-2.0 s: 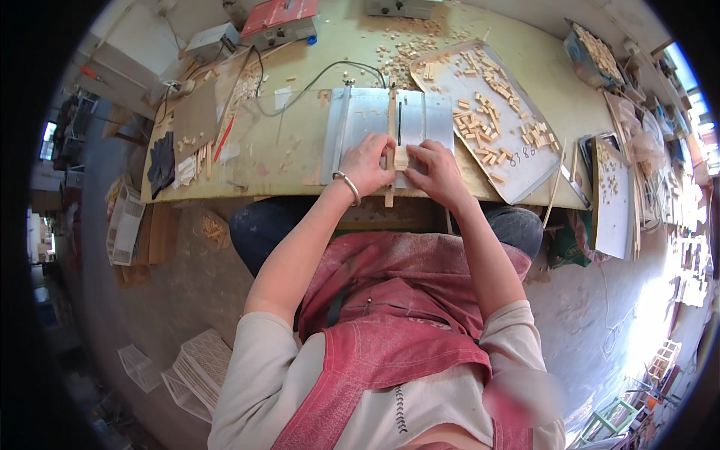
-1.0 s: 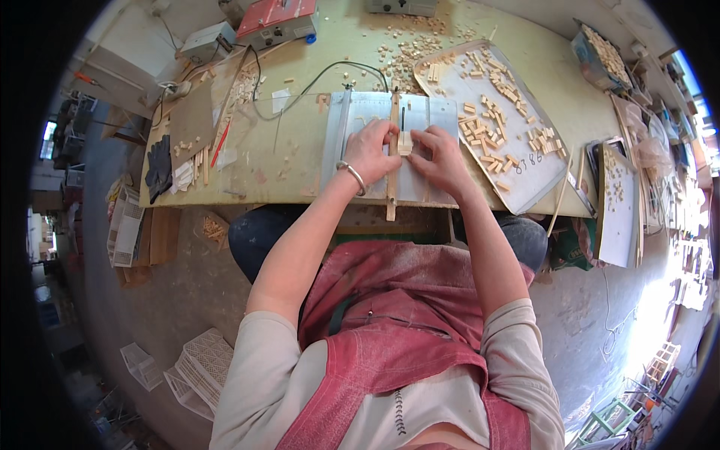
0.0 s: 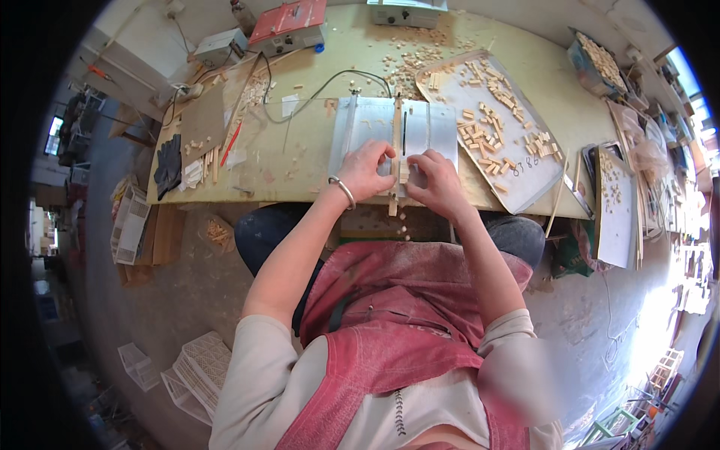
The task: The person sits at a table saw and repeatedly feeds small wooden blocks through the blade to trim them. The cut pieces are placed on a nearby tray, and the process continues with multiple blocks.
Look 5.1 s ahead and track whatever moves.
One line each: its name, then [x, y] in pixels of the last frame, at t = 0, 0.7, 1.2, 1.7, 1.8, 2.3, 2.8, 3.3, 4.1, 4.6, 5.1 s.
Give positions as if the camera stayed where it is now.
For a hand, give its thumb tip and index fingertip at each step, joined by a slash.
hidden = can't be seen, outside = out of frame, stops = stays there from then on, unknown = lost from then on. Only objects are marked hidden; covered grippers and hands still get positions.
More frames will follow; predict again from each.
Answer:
bunch of small wooden blocks: [404, 170] [404, 163] [404, 154] [404, 148] [404, 146] [405, 138] [404, 143] [404, 147] [405, 150] [403, 161] [406, 165]
left hand: [393, 180]/[389, 160] [399, 177]/[397, 153] [399, 168]/[395, 146] [397, 160]/[396, 137] [398, 159]/[396, 135] [399, 151]/[396, 127] [397, 155]/[394, 132] [396, 154]/[390, 135] [395, 158]/[393, 144] [395, 164]/[396, 150] [395, 172]/[393, 160]
right hand: [411, 184]/[410, 164] [430, 185]/[436, 163] [430, 164]/[428, 151] [414, 147]/[409, 141] [415, 145]/[409, 139] [413, 138]/[411, 135] [422, 144]/[418, 144] [421, 147]/[418, 147] [421, 152]/[420, 150] [420, 155]/[419, 154] [403, 182]/[416, 181]

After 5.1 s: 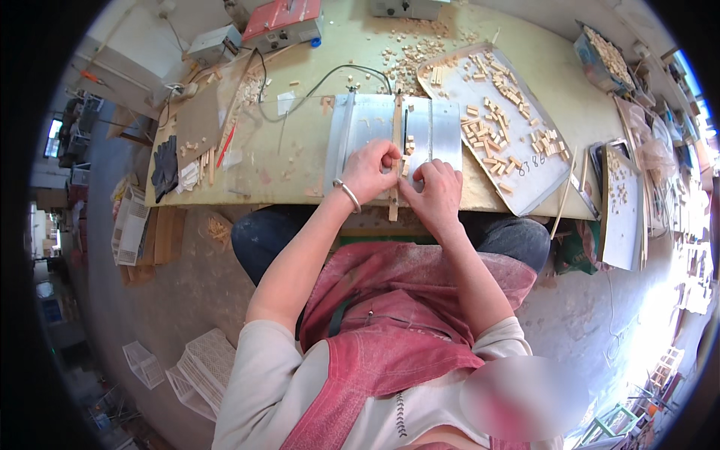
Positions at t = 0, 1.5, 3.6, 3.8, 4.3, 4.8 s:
long thin wooden stick: [566, 195] [566, 195] [457, 155] [457, 145] [549, 123] [582, 179]
left hand: [395, 172]/[393, 159] [396, 169]/[401, 156] [270, 235]/[262, 222] [269, 236]/[261, 224] [269, 236]/[261, 223] [263, 237]/[257, 224]
right hand: [403, 182]/[417, 182] [417, 163]/[419, 161] [508, 167]/[501, 162] [507, 156]/[500, 151] [558, 154]/[557, 146] [571, 204]/[576, 199]

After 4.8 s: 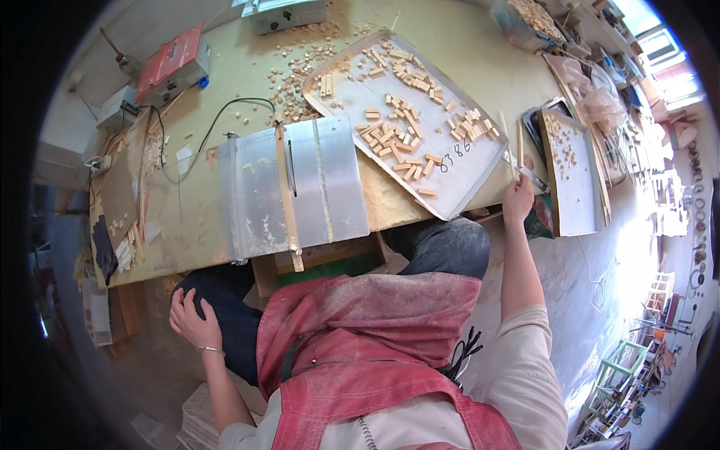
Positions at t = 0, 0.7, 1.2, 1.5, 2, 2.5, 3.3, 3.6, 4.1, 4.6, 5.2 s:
long thin wooden stick: [521, 152] [506, 153] stops
bunch of small wooden blocks: [461, 128] [462, 127] [462, 126] [456, 140] [455, 139] [415, 177] [303, 229] [304, 222] [303, 223] [302, 224] [303, 212]
left hand: [200, 302]/[191, 291] [199, 303]/[190, 293] [199, 303]/[190, 293] [199, 305]/[190, 293] [199, 305]/[190, 294] [204, 304]/[194, 293] [299, 250]/[286, 215] [310, 232]/[305, 199] [308, 229]/[302, 198] [311, 231]/[302, 199] [298, 220]/[291, 192]
right hand: [513, 181]/[518, 174] [468, 134]/[473, 129] [465, 137]/[471, 128] [454, 155]/[458, 143] [453, 151]/[462, 135] [418, 195]/[431, 169] [327, 227]/[322, 188] [317, 241]/[320, 199] [323, 248]/[319, 220] [323, 240]/[316, 210] [321, 217]/[312, 193]

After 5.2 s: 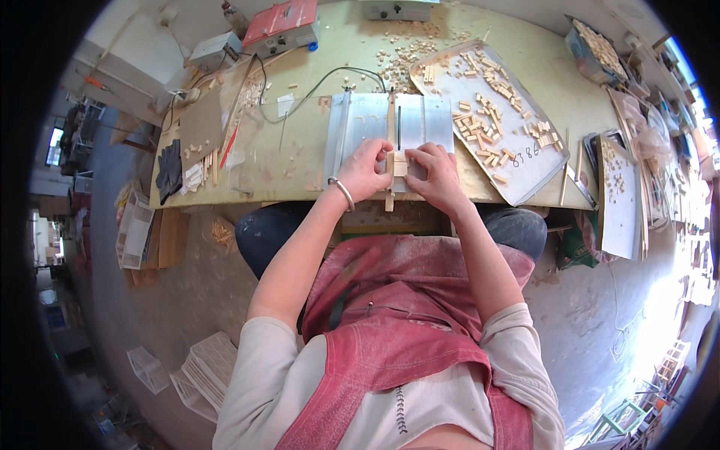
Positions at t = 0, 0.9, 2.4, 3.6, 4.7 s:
bunch of small wooden blocks: [401, 164] [400, 146] [397, 164] [398, 145] [399, 132]
left hand: [389, 175]/[388, 151] [391, 158]/[390, 136] [391, 176]/[389, 154] [391, 158]/[389, 136] [392, 148]/[389, 126]
right hand: [411, 176]/[407, 155] [409, 158]/[406, 138] [405, 178]/[403, 154] [407, 146]/[402, 137] [412, 137]/[409, 127]

